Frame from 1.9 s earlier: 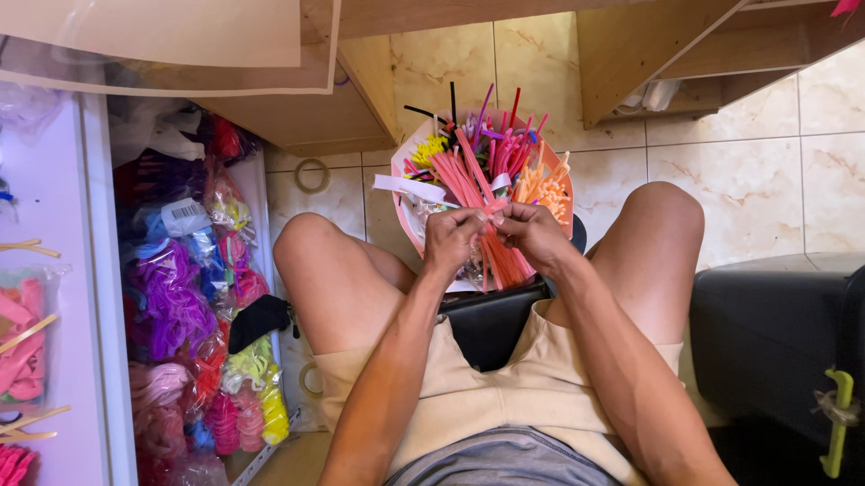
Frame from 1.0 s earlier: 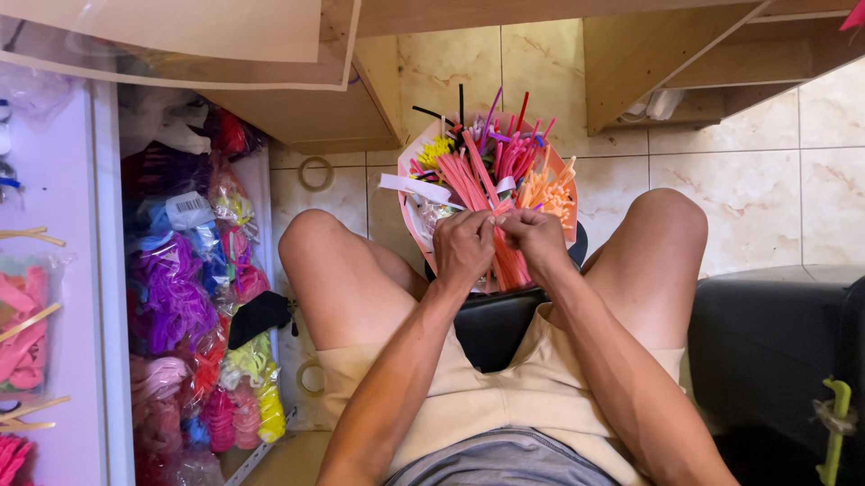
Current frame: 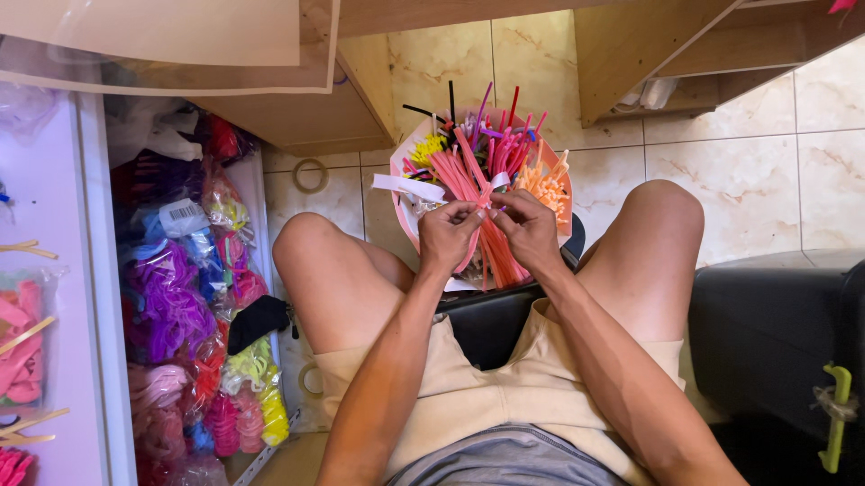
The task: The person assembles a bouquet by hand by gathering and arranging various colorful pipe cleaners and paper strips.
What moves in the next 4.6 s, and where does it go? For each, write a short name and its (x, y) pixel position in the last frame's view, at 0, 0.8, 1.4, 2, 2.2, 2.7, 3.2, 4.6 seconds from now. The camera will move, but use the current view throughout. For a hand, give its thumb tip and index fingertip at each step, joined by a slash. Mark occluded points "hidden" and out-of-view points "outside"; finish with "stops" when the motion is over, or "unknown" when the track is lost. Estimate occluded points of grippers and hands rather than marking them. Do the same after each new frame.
coral pink pipe cleaner petal: (472, 235) (468, 237) (475, 221) (475, 245) (478, 247) (480, 228) (469, 235) (462, 267)
left hand: (484, 214)/(479, 206) (477, 221)/(474, 207) (478, 220)/(477, 209) (490, 225)/(486, 209) (492, 218)/(495, 212) (491, 223)/(490, 219) (474, 215)/(479, 211) (484, 242)/(490, 252)
right hand: (485, 211)/(487, 195) (493, 219)/(480, 219) (485, 222)/(482, 199) (498, 202)/(502, 179) (494, 205)/(497, 187) (493, 209)/(494, 201) (488, 219)/(485, 218) (487, 238)/(488, 231)

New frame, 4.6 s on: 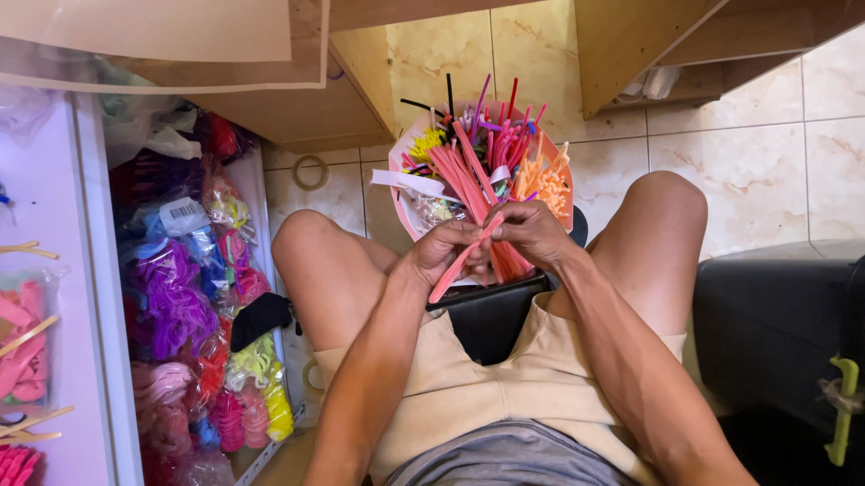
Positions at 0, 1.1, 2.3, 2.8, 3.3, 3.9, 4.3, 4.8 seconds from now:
coral pink pipe cleaner petal: (461, 262) (478, 227) (465, 254) (458, 253) (457, 244) (456, 175) (462, 179) (447, 176)
left hand: (483, 236)/(488, 246) (487, 220)/(490, 218) (486, 235)/(492, 231) (484, 226)/(489, 227) (475, 207)/(490, 218) (477, 206)/(479, 207) (491, 213)/(490, 205) (474, 208)/(474, 207)
right hand: (485, 232)/(486, 226) (494, 207)/(495, 223) (493, 230)/(491, 227) (489, 229)/(485, 215) (494, 215)/(494, 221) (478, 221)/(478, 217) (491, 217)/(492, 221) (481, 221)/(479, 202)

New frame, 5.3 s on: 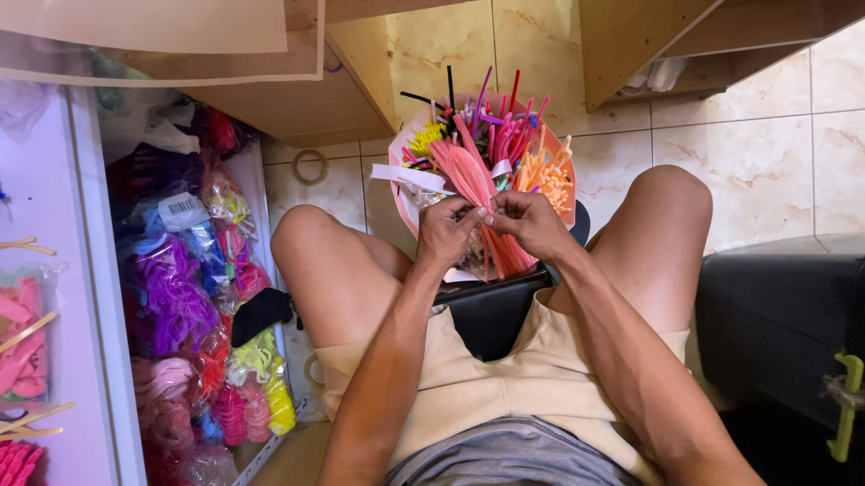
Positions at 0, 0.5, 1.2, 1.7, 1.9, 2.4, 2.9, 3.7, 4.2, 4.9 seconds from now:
coral pink pipe cleaner petal: (464, 177) (465, 172) (505, 183) (509, 187) (510, 188) (514, 189) (516, 202) (514, 187) (516, 204) (513, 201)
left hand: (485, 209)/(485, 206) (480, 210)/(482, 209) (493, 225)/(493, 234) (496, 222)/(495, 230) (487, 214)/(488, 214) (499, 221)/(499, 232) (495, 228)/(498, 236) (494, 224)/(494, 233) (500, 232)/(504, 242) (490, 231)/(495, 235)
right hand: (484, 222)/(485, 214) (483, 209)/(483, 198) (478, 207)/(485, 209) (492, 195)/(498, 203) (491, 198)/(498, 206) (484, 203)/(490, 203) (511, 168)/(513, 187) (476, 201)/(479, 199) (509, 161)/(494, 188) (530, 159)/(511, 177)

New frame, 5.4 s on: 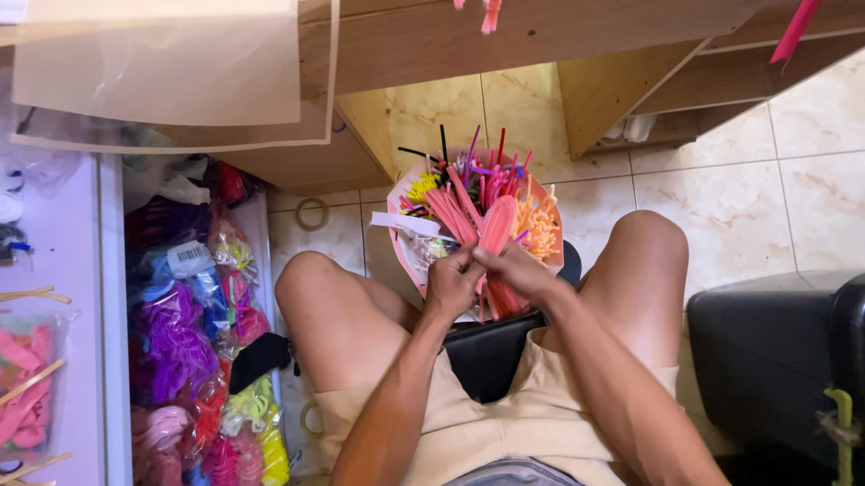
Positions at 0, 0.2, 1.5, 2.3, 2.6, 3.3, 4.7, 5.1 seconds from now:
coral pink pipe cleaner petal: (496, 229) (493, 230) (494, 234) (503, 255) (496, 252) (498, 248) (477, 293) (468, 292)
left hand: (484, 251)/(486, 266) (481, 264)/(483, 272) (484, 265)/(486, 274) (492, 277)/(495, 281) (485, 271)/(489, 276) (486, 274)/(488, 280) (480, 266)/(488, 261) (479, 244)/(487, 260)
right hand: (460, 251)/(461, 266) (477, 249)/(477, 266) (480, 241)/(483, 246) (505, 202)/(498, 232) (498, 211)/(496, 240) (518, 210)/(502, 229) (475, 250)/(471, 243) (483, 244)/(469, 237)

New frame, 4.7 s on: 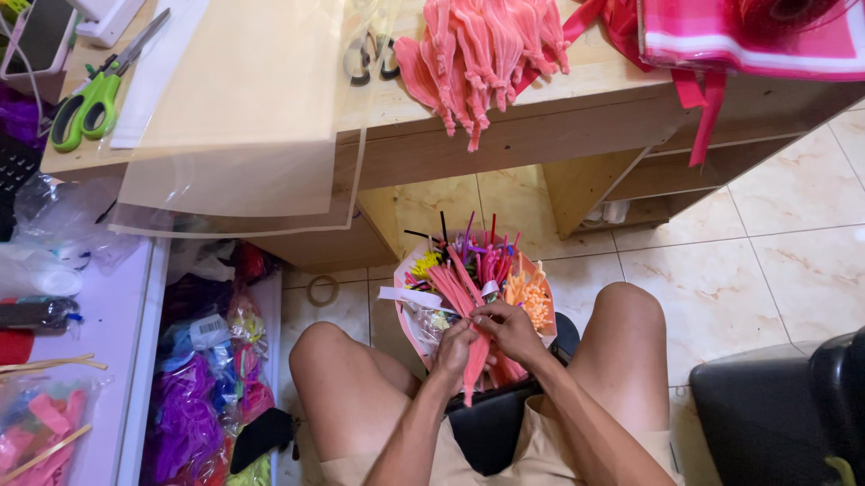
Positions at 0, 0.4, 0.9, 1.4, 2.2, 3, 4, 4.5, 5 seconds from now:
coral pink pipe cleaner petal: (476, 359) (468, 358) (467, 361) (468, 362) (463, 344) (449, 318) (455, 298) (448, 318) (451, 305)
left hand: (478, 333)/(485, 329) (476, 313)/(484, 328) (475, 315)/(484, 329) (478, 314)/(486, 330) (455, 308)/(452, 298) (442, 299)/(439, 293) (482, 321)/(478, 334) (432, 300)/(431, 311) (460, 312)/(457, 320)
right hand: (473, 318)/(469, 312) (479, 312)/(467, 307) (476, 313)/(471, 319) (476, 312)/(475, 323) (455, 331)/(452, 325) (467, 331)/(464, 340) (471, 326)/(467, 338) (471, 339)/(467, 350) (471, 334)/(464, 341)

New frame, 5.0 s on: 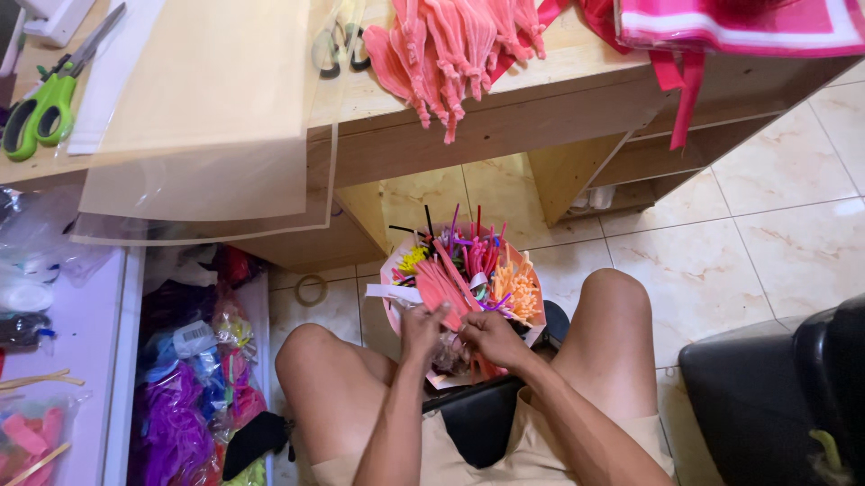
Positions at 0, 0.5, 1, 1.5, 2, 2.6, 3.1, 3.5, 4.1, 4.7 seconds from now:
coral pink pipe cleaner petal: (438, 300) (458, 333) (470, 334) (471, 338) (468, 340) (462, 329) (461, 329) (453, 316) (448, 312) (438, 305)
right hand: (459, 329)/(452, 336) (463, 326)/(458, 309) (469, 320)/(463, 309) (466, 320)/(461, 311) (461, 323)/(455, 315) (462, 322)/(458, 312) stops

